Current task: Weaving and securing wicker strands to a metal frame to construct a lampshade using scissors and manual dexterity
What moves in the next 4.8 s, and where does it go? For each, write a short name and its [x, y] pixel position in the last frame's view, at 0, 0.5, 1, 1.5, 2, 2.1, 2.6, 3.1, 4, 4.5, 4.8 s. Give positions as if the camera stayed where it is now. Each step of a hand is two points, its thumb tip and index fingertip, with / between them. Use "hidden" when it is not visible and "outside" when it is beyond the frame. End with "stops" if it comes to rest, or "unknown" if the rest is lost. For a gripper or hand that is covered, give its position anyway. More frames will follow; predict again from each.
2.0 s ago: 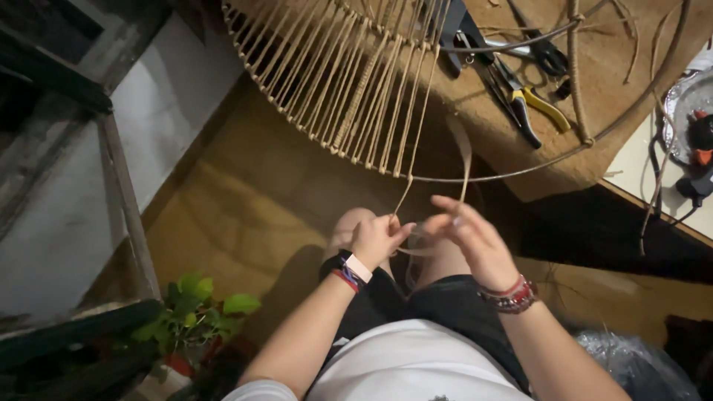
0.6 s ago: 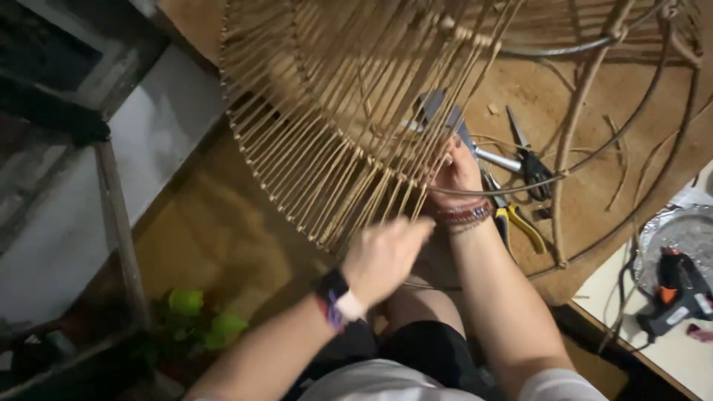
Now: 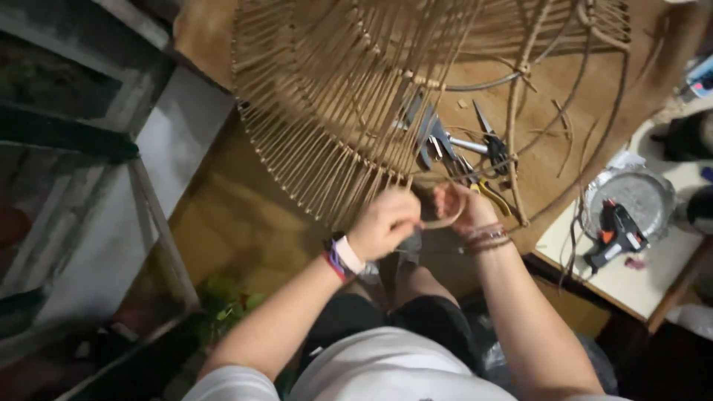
long tan wicker strand: [446, 222] [406, 309] [402, 282] [404, 286] [419, 254] [430, 213] [439, 179] [430, 140] [477, 119] [420, 205] [437, 254]
left hand: [418, 223]/[414, 225] [415, 235]/[424, 240] [399, 241]/[411, 244] [405, 239]/[406, 246] [409, 253]/[401, 235] [403, 256]/[394, 219] [425, 216]/[414, 185] [446, 196]/[444, 178] [438, 169]/[434, 182] [413, 200]/[414, 193] [422, 221]/[407, 210]
right hand: [445, 180]/[431, 184] [429, 289]/[429, 289] [412, 303]/[422, 294] [424, 283]/[424, 278] [448, 255]/[431, 234] [471, 230]/[448, 210] [460, 177]/[454, 176] [435, 114]/[435, 112] [482, 72]/[475, 93] [463, 224]/[463, 225] [455, 228]/[441, 211]

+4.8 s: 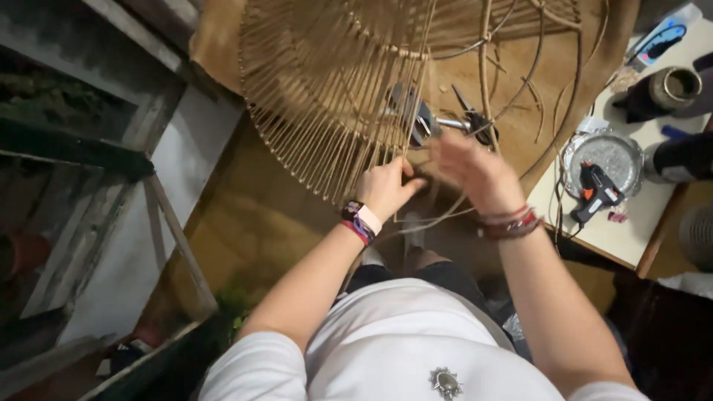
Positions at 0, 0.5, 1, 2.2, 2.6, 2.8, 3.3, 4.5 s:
long tan wicker strand: [440, 212] [428, 195] [430, 195] [434, 162] [448, 190] [425, 152] [422, 247] [428, 289]
left hand: [423, 185]/[410, 178] [411, 192]/[397, 182] [409, 184]/[401, 182] [411, 170]/[420, 173] [418, 161]/[416, 159] [431, 169]/[433, 165] [410, 198]/[422, 206] [386, 221]/[408, 220]
right hand: [454, 181]/[440, 172] [442, 187]/[433, 181] [475, 163]/[450, 148] [451, 157]/[444, 154] [413, 150]/[418, 151] [433, 129]/[427, 134] [482, 208]/[467, 206] [438, 250]/[433, 249]

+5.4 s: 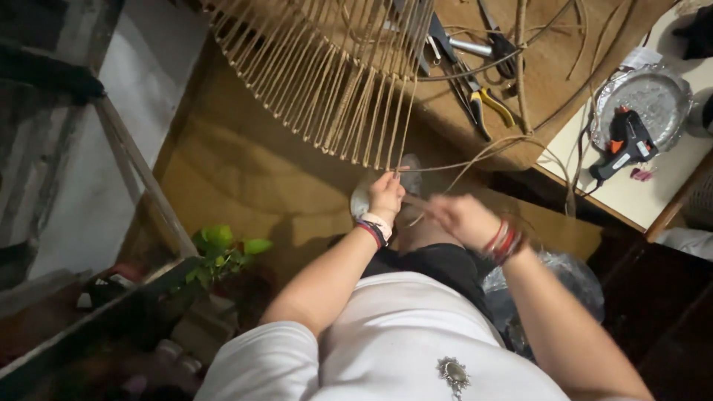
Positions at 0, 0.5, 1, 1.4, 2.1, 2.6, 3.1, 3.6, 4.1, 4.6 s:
long tan wicker strand: [421, 203] [402, 195] [413, 153] [429, 226] [407, 211] [399, 229] [411, 95] [421, 44] [417, 115] [433, 224]
left hand: [397, 174]/[405, 173] [398, 151]/[402, 144] [393, 136]/[379, 126] [397, 173]/[408, 172] [399, 195]/[407, 194] [385, 185]/[393, 185] [400, 78]/[403, 82] [409, 85]/[416, 77] [419, 184]/[427, 177] [402, 171]/[410, 175]
right hand: [433, 210]/[430, 214] [416, 156]/[418, 156] [427, 143]/[420, 141] [454, 216]/[442, 217] [420, 223]/[413, 216] [419, 228]/[414, 204] [463, 102]/[453, 96] [413, 61]/[426, 70] [433, 89]/[422, 95] [446, 224]/[438, 224]

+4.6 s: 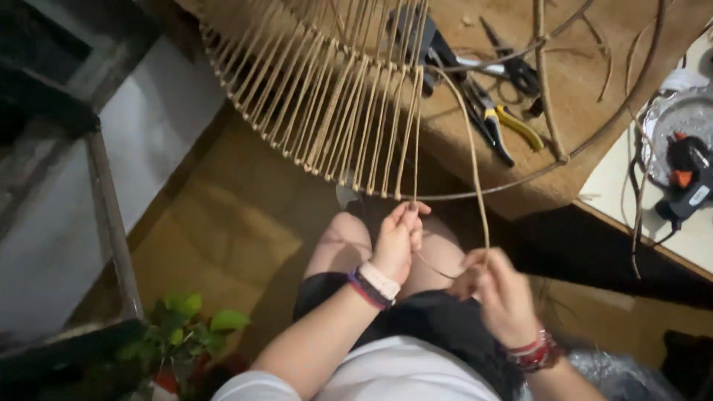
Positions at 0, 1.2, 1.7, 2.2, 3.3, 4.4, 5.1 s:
long tan wicker strand: [457, 274] [418, 181] [418, 146] [462, 282] [394, 165] [445, 81] [506, 157]
left hand: [412, 206]/[422, 211] [407, 153]/[409, 149] [355, 190]/[355, 187] [415, 204]/[432, 209] [327, 171]/[326, 180] [456, 58]/[444, 62] [467, 172]/[454, 176]
right hand: [478, 267]/[465, 270] [409, 186]/[411, 196] [419, 173]/[416, 178] [482, 275]/[473, 287] [422, 171]/[419, 178] [437, 94]/[433, 98] [450, 84]/[460, 121]

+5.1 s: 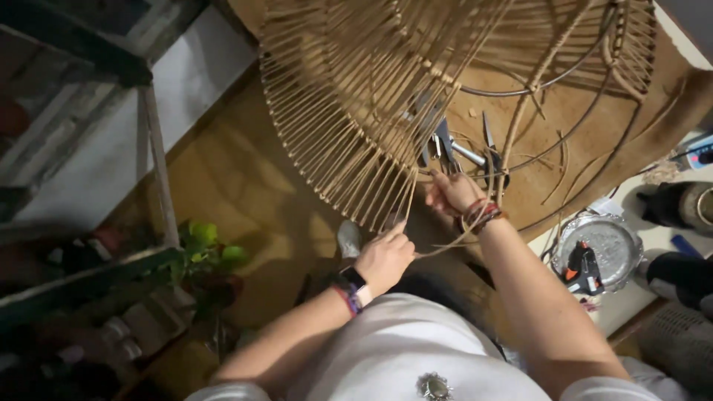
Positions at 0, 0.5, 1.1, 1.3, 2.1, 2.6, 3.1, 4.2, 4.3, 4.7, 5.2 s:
long tan wicker strand: [446, 245] [425, 172] [481, 72] [477, 68] [439, 138] [453, 125] [450, 119] outside outside outside [454, 174]
left hand: [416, 252]/[409, 250] [421, 175]/[443, 185] [480, 94]/[473, 80] [467, 77]/[470, 82] [419, 174]/[414, 148] [439, 176]/[441, 165] [455, 164]/[443, 141] outside outside outside [463, 155]/[442, 150]
right hand: [432, 175]/[431, 201] [424, 149]/[433, 151] [497, 35]/[486, 57] [485, 45]/[470, 49] [467, 95]/[472, 95] [463, 99]/[464, 101] [460, 100]/[465, 101] outside/[516, 5] outside/[513, 11] [537, 40]/[518, 36] [534, 133]/[523, 119]

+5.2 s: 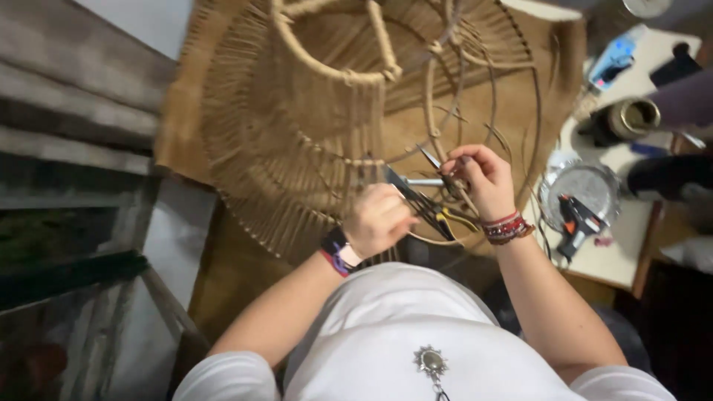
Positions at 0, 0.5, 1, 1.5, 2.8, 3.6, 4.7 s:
long tan wicker strand: [423, 236] [427, 237] [413, 231] [405, 238] [396, 238] [410, 242] [384, 189]
black-handled scissors: [444, 174] [444, 174] [444, 174] [444, 174] [444, 174] [444, 174] [460, 156]
small black clip: hidden hidden [476, 196] [473, 166] [396, 162] [387, 153] [387, 153]
left hand: [420, 220]/[403, 220] [422, 211]/[400, 222] [413, 206]/[397, 214] [403, 212]/[387, 221] [398, 213]/[379, 223] [414, 219]/[396, 225] [405, 215]/[391, 224]
right hand: [465, 158]/[451, 152] [476, 216]/[474, 210] [468, 200]/[466, 199] [469, 172]/[472, 168] [395, 172]/[400, 163] [457, 180]/[457, 176] [468, 188]/[473, 152]

